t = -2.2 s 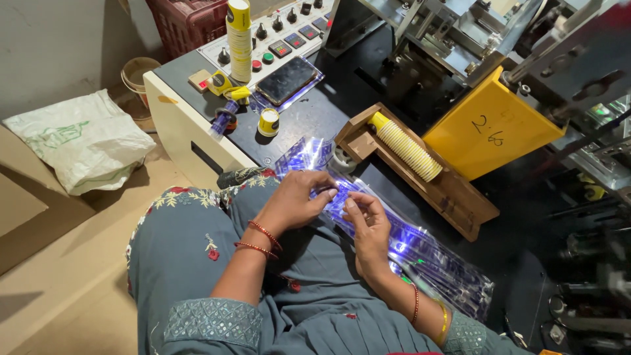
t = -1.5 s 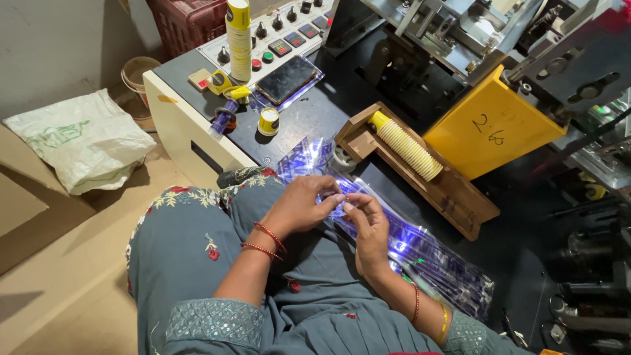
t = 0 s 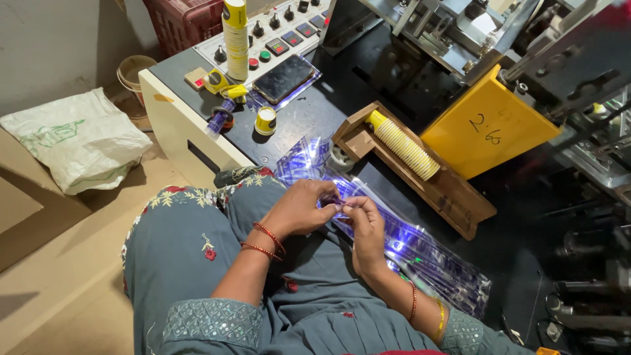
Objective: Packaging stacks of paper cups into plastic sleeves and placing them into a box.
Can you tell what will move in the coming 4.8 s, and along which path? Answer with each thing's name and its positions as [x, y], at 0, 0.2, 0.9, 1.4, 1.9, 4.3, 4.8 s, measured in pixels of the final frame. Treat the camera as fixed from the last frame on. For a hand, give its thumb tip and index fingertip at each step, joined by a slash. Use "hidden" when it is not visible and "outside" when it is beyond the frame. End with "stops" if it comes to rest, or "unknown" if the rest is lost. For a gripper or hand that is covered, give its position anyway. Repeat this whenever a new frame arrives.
clear plastic sleeve with purple print: [311, 163] [310, 163] [310, 163] [310, 163] [313, 163] hidden [324, 157]

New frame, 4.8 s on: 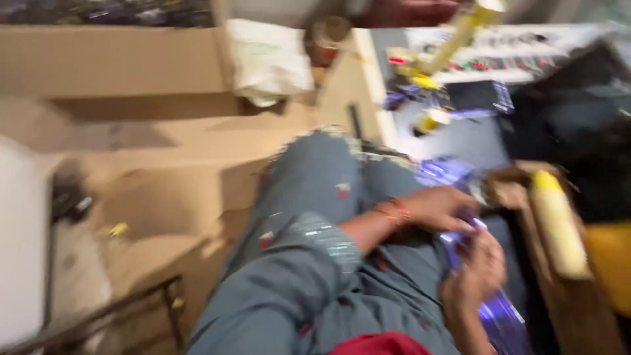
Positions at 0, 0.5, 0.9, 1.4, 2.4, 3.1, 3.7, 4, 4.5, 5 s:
clear plastic sleeve with purple print: [446, 176] [436, 168] [436, 165] [439, 166] [450, 177] [410, 167] [412, 167] [428, 165] [457, 163] [456, 165]
stack of yellow paper cups: hidden hidden hidden hidden outside outside outside outside outside [605, 278]
left hand: [468, 231]/[470, 216] [445, 217]/[441, 204] [444, 215]/[439, 203] [447, 215]/[445, 203] [420, 188]/[430, 189] [398, 190]/[393, 189] [399, 191]/[395, 189] [416, 195]/[411, 193] [449, 198]/[439, 196] [449, 201]/[437, 198]
right hand: [482, 236]/[477, 228] [470, 231]/[460, 222] [475, 230]/[464, 222] [464, 227]/[462, 227] [481, 244]/[491, 240] outside unknown

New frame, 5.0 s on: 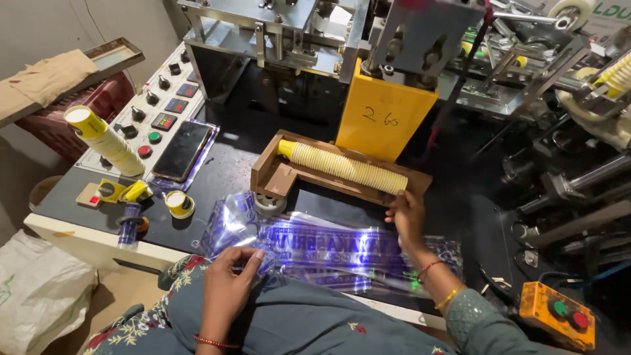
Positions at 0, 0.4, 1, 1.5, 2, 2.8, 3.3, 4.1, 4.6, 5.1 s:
clear plastic sleeve with purple print: [235, 225] [235, 226] [235, 227] [236, 227] [232, 227] [218, 245] [198, 263] [210, 256] [223, 317] [272, 264]
stack of yellow paper cups: [317, 160] [317, 160] [317, 160] [317, 160] [317, 163] [268, 227] [257, 244] [223, 237] [231, 300] [285, 270]
stack of yellow paper cups: [377, 178] [377, 180] [376, 180] [373, 180] [370, 189] [310, 350] outside outside outside outside
short stack of a few yellow paper cups: hidden hidden hidden [403, 190] [412, 207] stops
left hand: [260, 252]/[255, 255] [260, 254]/[254, 256] [257, 255]/[254, 258] [258, 255]/[255, 258] [259, 258]/[254, 259] [249, 271]/[247, 265] [190, 217]/[182, 206] [261, 306]/[254, 309] [323, 325]/[293, 291] [255, 305]/[272, 303]
right hand: [402, 191]/[395, 193] [409, 192]/[408, 186] [401, 195]/[405, 179] [400, 201]/[406, 180] [374, 205]/[382, 182] [265, 209]/[239, 223] [264, 277]/[230, 232] [309, 343]/[282, 295] [333, 248]/[333, 234] [309, 206]/[317, 197]

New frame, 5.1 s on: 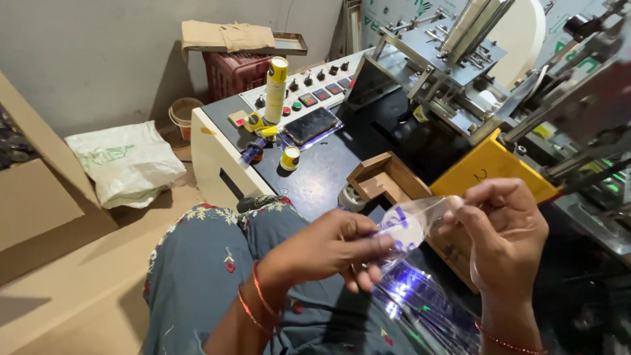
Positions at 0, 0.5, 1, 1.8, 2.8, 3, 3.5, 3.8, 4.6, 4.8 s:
clear plastic sleeve with purple print: [406, 225] [390, 226] [407, 255] [396, 255] [409, 255] [391, 245] [379, 239] [339, 216] [68, 260] [67, 316]
stack of yellow paper cups: [386, 247] [368, 263] hidden hidden hidden [371, 264] [355, 255] [346, 250] outside outside
stack of yellow paper cups: [402, 227] [398, 233] [406, 259] hidden [406, 261] [392, 245] [376, 240] [337, 214] [66, 280] [68, 317]
short stack of a few yellow paper cups: [499, 278] [499, 278] [499, 278] [499, 278] [499, 278] [499, 278] [499, 278] [490, 280] [385, 182] [385, 182]
left hand: [379, 244]/[384, 254] [393, 221]/[408, 210] [411, 274]/[409, 253] [396, 255]/[389, 247] [402, 244]/[394, 236] [376, 222]/[372, 216] [391, 259]/[387, 210] [361, 225]/[335, 177] [113, 253]/[23, 247] [95, 310]/[39, 300]
right hand: [461, 199]/[473, 196] [413, 267]/[409, 253] [428, 241]/[421, 232] [404, 268]/[429, 238] [442, 259]/[441, 281] [448, 260]/[445, 282] [452, 245]/[448, 249] [474, 264]/[517, 270] [321, 277]/[313, 269] [302, 277]/[298, 270]

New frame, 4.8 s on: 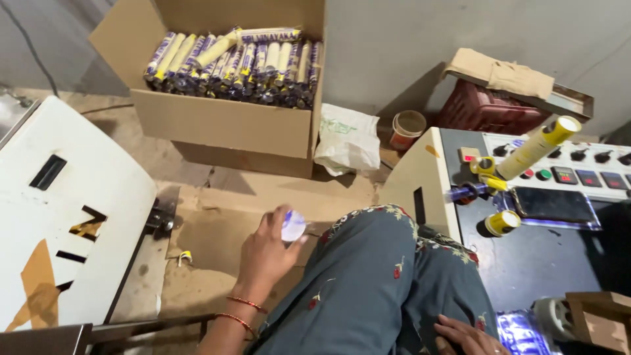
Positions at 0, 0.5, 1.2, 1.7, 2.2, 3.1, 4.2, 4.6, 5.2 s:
clear plastic sleeve with purple print: [292, 226] [210, 65] hidden hidden hidden hidden hidden hidden hidden
stack of yellow paper cups: [282, 123] [207, 54] hidden hidden hidden hidden hidden hidden hidden
stack of yellow paper cups: [292, 227] [214, 76] hidden hidden hidden hidden hidden hidden hidden
clear plastic sleeve with purple print: hidden hidden hidden outside outside outside outside outside [532, 318]
left hand: [305, 234]/[288, 205] [225, 98]/[191, 56] [545, 311]/[536, 288] [516, 328]/[508, 315] [513, 327]/[504, 315] [509, 329]/[503, 318] outside [552, 334]/[545, 339] [492, 261]/[481, 259]
right hand: [438, 339]/[439, 329] [453, 342]/[454, 336] outside/[482, 349] outside outside outside unknown

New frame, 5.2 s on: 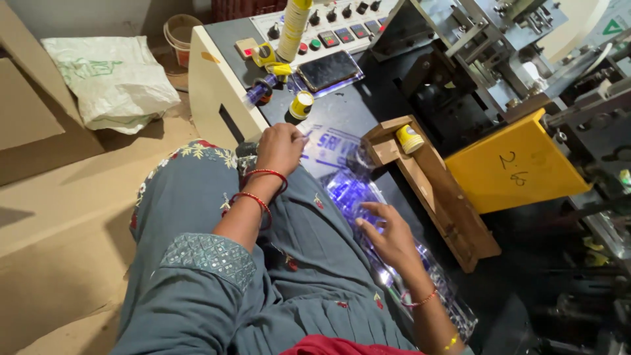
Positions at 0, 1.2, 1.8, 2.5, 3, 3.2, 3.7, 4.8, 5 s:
clear plastic sleeve with purple print: [345, 168] [396, 241] [393, 242] [390, 238] [390, 243] [391, 243] [389, 242] [387, 242] [383, 243]
left hand: [307, 138]/[299, 141] [396, 228]/[383, 223] [396, 223]/[377, 227] [389, 217]/[367, 213] [392, 229]/[365, 219] [394, 229]/[363, 217] [391, 221]/[363, 211] [394, 212]/[392, 206] [392, 205]/[386, 205]
right hand: [358, 220]/[365, 203] [415, 206]/[415, 187] [410, 206]/[412, 188] [410, 202]/[414, 195] [396, 211]/[397, 207] [405, 211]/[403, 210] [404, 211]/[401, 212] [405, 208]/[401, 214] [398, 212]/[399, 222]

